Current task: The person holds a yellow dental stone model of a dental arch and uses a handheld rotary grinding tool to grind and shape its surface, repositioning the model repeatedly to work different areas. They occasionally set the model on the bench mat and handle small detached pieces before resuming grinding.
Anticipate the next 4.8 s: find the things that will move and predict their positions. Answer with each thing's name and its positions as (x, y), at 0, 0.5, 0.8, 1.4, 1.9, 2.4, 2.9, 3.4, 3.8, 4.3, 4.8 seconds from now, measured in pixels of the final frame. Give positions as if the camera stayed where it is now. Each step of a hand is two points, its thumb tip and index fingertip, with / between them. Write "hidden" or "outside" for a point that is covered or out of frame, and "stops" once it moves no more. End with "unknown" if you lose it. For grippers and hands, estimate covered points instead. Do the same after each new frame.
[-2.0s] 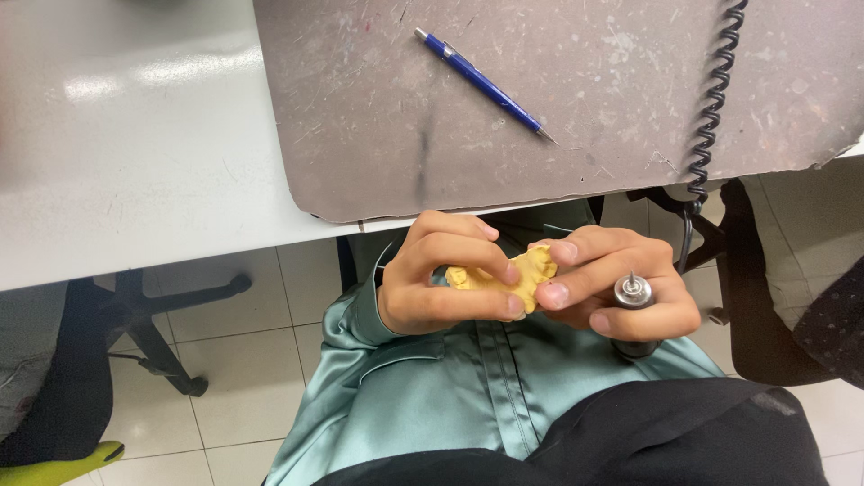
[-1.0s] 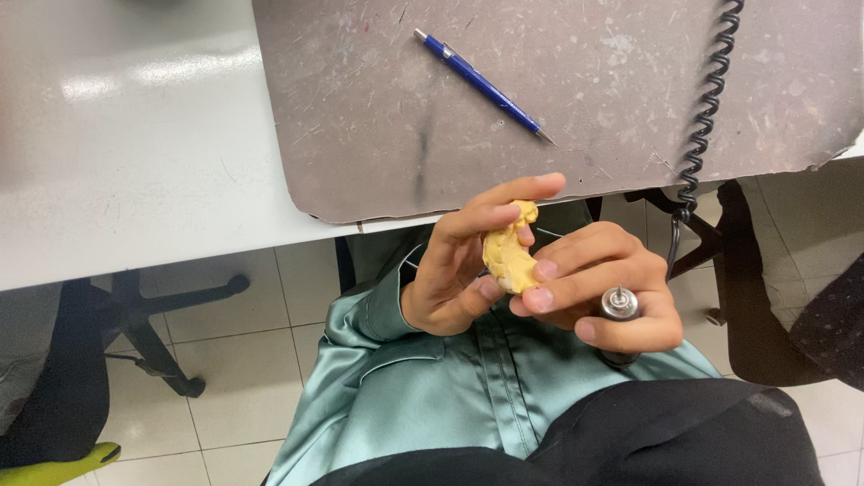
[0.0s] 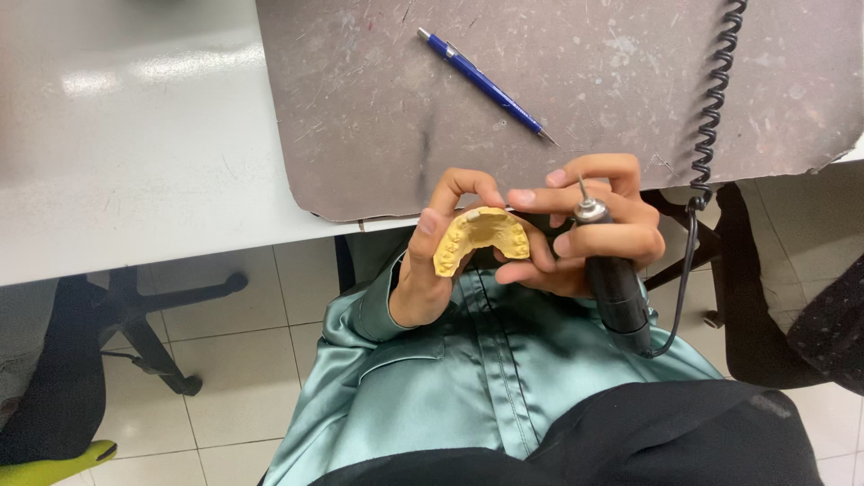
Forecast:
yellow dental arch model: (481, 229) (482, 236) (464, 227) (465, 243) (474, 271) (479, 285) (476, 301) (480, 307) (481, 290) stops
black corded rotary grinding tool: (612, 274) (602, 290) (596, 284) (628, 295) (633, 322) (621, 356) (619, 368) (620, 371) (617, 360) stops
left hand: (428, 211)/(495, 211) (476, 302)/(485, 207) (484, 225)/(481, 195) (488, 246)/(498, 222) (509, 250)/(497, 223) (507, 253)/(501, 230) (518, 272)/(499, 247) (503, 253)/(505, 253) (501, 246)/(505, 244) stops
right hand: (497, 280)/(569, 236) (490, 258)/(569, 245) (490, 270)/(562, 244) (630, 314)/(553, 263) (548, 303)/(587, 272) (525, 304)/(567, 299) (523, 324)/(570, 322) (520, 329)/(569, 327) (524, 312)/(565, 308) (523, 309)/(565, 303) (525, 303)/(564, 301)

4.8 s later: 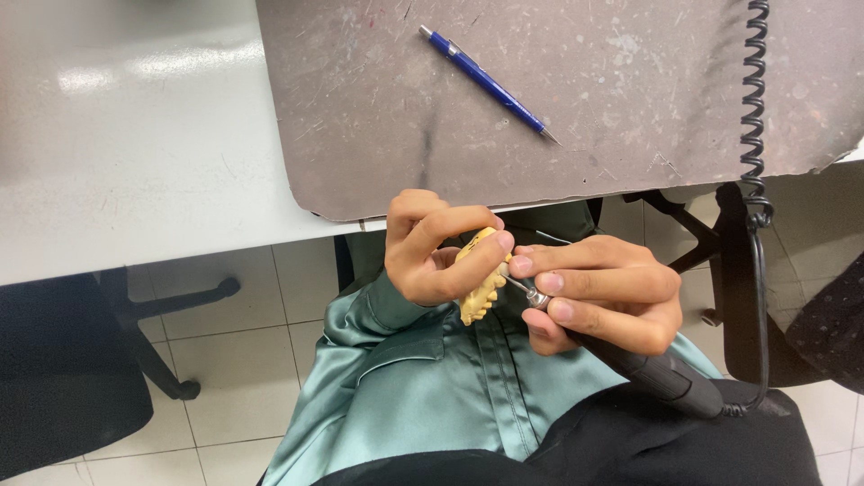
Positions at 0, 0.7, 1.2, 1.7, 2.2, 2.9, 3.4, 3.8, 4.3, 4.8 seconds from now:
yellow dental arch model: (482, 286) (481, 286) (481, 289) (481, 287) (481, 288) (479, 275) (479, 275) (474, 283) (471, 278) (477, 269)
black corded rotary grinding tool: (624, 356) (628, 349) (625, 353) (626, 352) (626, 351) (630, 346) (633, 343) (636, 330) (625, 331) (626, 336)
left hand: (501, 249)/(507, 241) (503, 244)/(510, 236) (492, 242)/(504, 237) (503, 241)/(504, 236) (503, 243)/(502, 233) (507, 243)/(510, 235) (510, 242)/(513, 233) (511, 249)/(510, 237) stops
right hand: (527, 303)/(567, 301) (533, 300)/(571, 294) (530, 303)/(571, 299) (530, 300)/(570, 296) (530, 297)/(573, 296) (529, 298)/(569, 291) (527, 296)/(564, 289) (548, 302)/(588, 285) (558, 346)/(566, 287) (579, 368)/(575, 299)

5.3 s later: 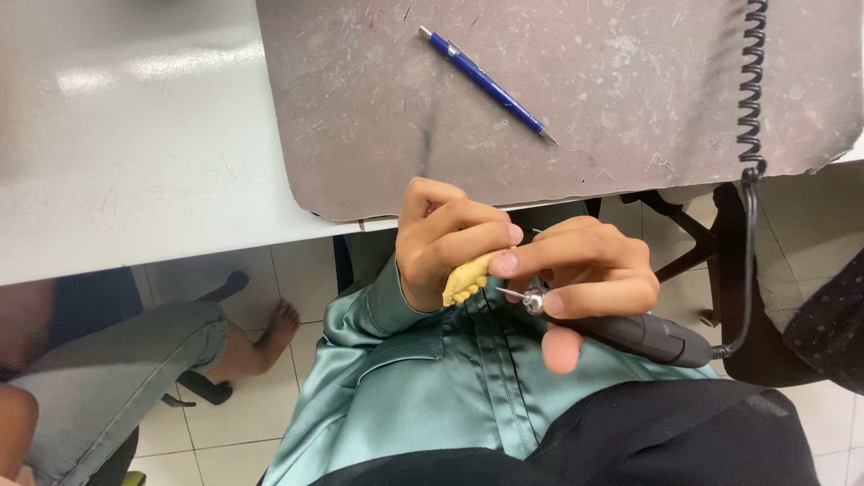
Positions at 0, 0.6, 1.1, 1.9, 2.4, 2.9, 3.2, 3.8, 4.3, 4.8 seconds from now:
yellow dental arch model: (471, 277) (470, 283) (473, 280) (475, 223) (466, 215) (461, 208) (476, 211) (469, 223) (468, 230) (466, 230)
black corded rotary grinding tool: (621, 329) (676, 314) (667, 306) (634, 269) (624, 269) (605, 289) (626, 300) stops
left hand: (518, 251)/(509, 226) (507, 294)/(521, 276) (510, 292)/(518, 265) (489, 225)/(488, 188) (481, 219)/(480, 187) (483, 215)/(485, 197) (493, 221)/(509, 207) (486, 228)/(507, 206) (494, 231)/(501, 209) (490, 227)/(499, 207)
right hand: (572, 366)/(563, 293) (683, 347)/(669, 281) (663, 333)/(653, 271) (524, 251)/(576, 213) (506, 240)/(562, 214) (514, 298)/(534, 243) (546, 283)/(551, 261) (534, 267)/(577, 244) (531, 273)/(574, 249) (533, 279)/(575, 248)

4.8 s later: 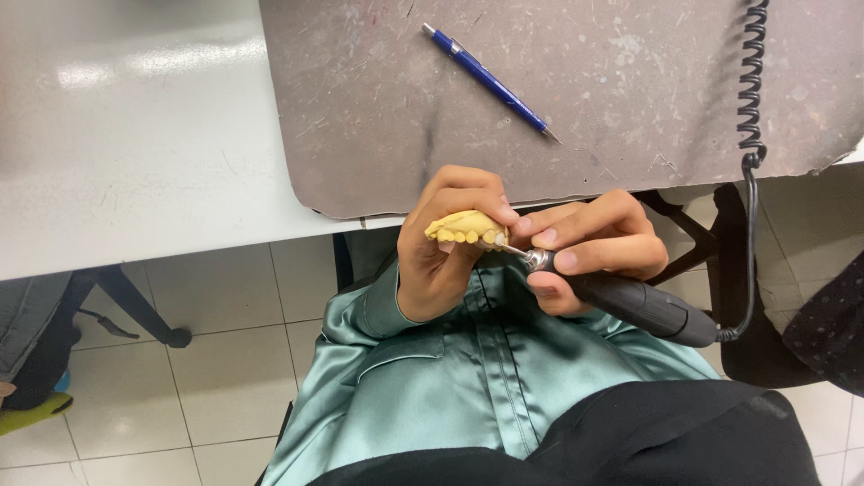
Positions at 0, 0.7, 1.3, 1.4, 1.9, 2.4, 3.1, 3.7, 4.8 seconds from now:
yellow dental arch model: (467, 228) (468, 234) (477, 267) (481, 264) (479, 268) (478, 263) (477, 264) (479, 263) (472, 261)
black corded rotary grinding tool: (622, 297) (624, 291) (620, 323) stops
left hand: (491, 225)/(501, 206) (486, 223)/(502, 209) (508, 243)/(482, 233) (507, 248)/(476, 236) (501, 263)/(459, 257) (494, 263)/(463, 264) (486, 268)/(465, 265) (480, 268)/(464, 265) (508, 270)/(459, 264)
right hand: (534, 279)/(576, 247) (544, 277)/(577, 243) (544, 276)/(587, 267) (543, 271)/(587, 266) (536, 283)/(571, 269) (532, 282)/(572, 269) (532, 284)/(572, 269) (532, 286)/(567, 271) (526, 288)/(557, 272)

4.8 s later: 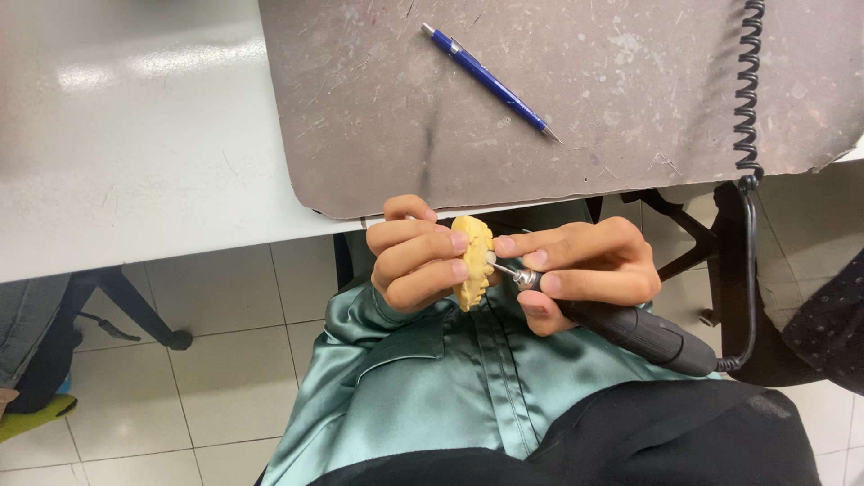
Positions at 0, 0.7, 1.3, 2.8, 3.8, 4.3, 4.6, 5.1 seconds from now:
yellow dental arch model: (473, 261) (475, 264) (475, 259) (470, 232) (474, 256) (467, 246) (453, 254) (481, 264)
black corded rotary grinding tool: (617, 321) (614, 322) (616, 320) (607, 310) (627, 326) (605, 323) (614, 320) (624, 295)
left hand: (508, 270)/(460, 264) (509, 270)/(455, 263) (508, 270)/(452, 265) (500, 255)/(462, 204) (497, 273)/(485, 232) (492, 276)/(476, 216) (475, 272)/(439, 228) (496, 277)/(455, 273)
right hand: (527, 288)/(558, 272) (526, 293)/(556, 275) (526, 293)/(556, 275) (542, 304)/(557, 261) (580, 348)/(588, 292) (538, 333)/(547, 280) (570, 335)/(570, 277) (537, 303)/(563, 268)

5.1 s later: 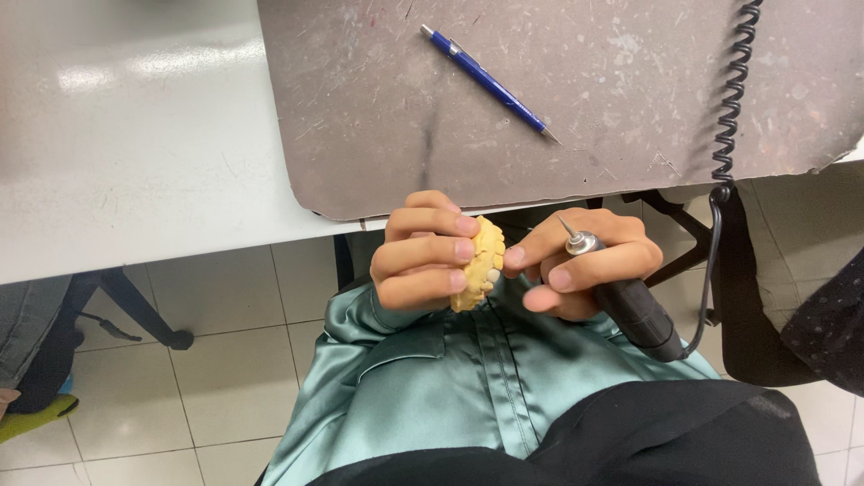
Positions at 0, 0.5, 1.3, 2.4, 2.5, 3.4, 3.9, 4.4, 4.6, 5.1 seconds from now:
yellow dental arch model: (481, 265) (476, 251) (519, 204) (522, 205) (524, 204) (502, 213) (504, 214) (495, 211) (503, 204) (491, 212)
black corded rotary grinding tool: (624, 296) (607, 294) (641, 209) (636, 222) (638, 220) (628, 237) (615, 246) (608, 259) (623, 249) (622, 233)
left hand: (496, 278)/(455, 273) (503, 259)/(475, 284) (522, 224)/(506, 182) (528, 235)/(503, 207) (526, 234)/(504, 207) (516, 235)/(499, 197) (513, 238)/(502, 205) (512, 233)/(505, 203) (519, 224)/(503, 195) (528, 209)/(483, 206)
right hand: (537, 304)/(563, 268) (488, 298)/(551, 260) (554, 205)/(586, 171) (552, 206)/(588, 181) (553, 206)/(591, 179) (524, 219)/(585, 189) (521, 231)/(560, 209) (527, 225)/(548, 229) (524, 217)/(570, 220) (527, 196)/(564, 191)

